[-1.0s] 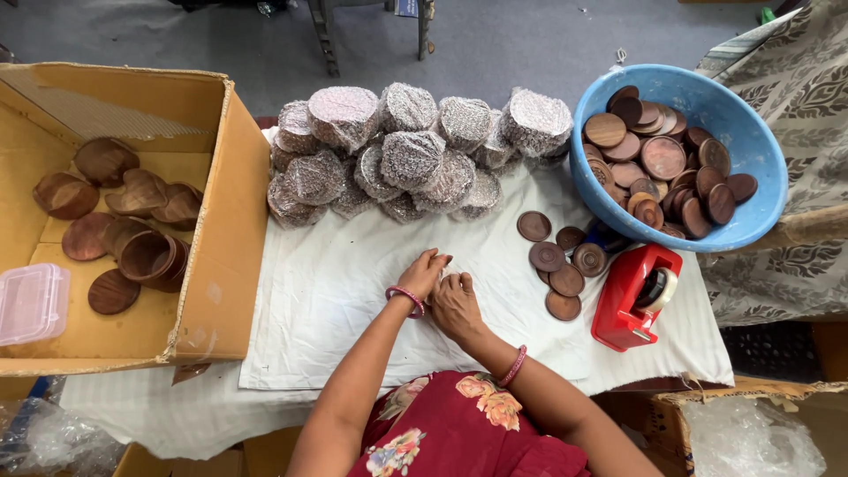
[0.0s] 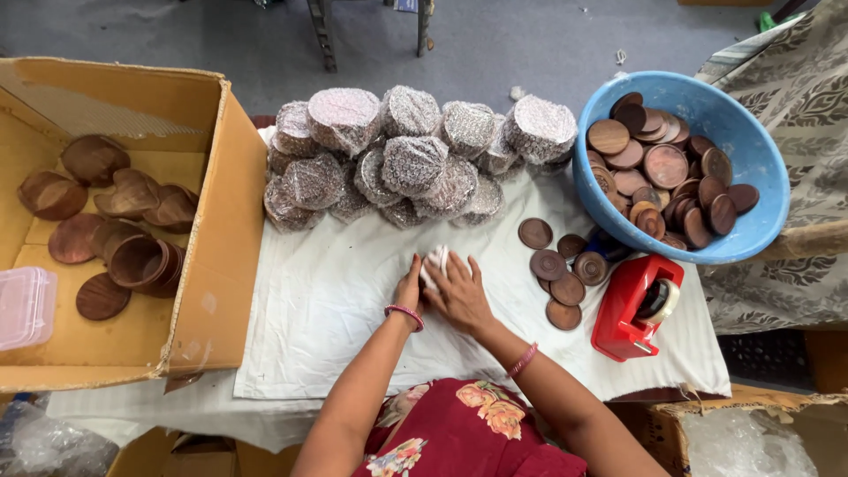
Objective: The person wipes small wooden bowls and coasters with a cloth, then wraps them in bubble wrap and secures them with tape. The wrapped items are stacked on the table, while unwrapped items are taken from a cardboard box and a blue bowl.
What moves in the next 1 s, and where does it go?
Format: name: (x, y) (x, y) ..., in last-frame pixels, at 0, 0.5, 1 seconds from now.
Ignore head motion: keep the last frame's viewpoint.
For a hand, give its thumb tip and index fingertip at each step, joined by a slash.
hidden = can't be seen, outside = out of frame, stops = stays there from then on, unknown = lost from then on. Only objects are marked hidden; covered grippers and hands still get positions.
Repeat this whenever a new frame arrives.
right hand: (427, 294)/(426, 262) (427, 289)/(427, 256) (431, 270)/(441, 240)

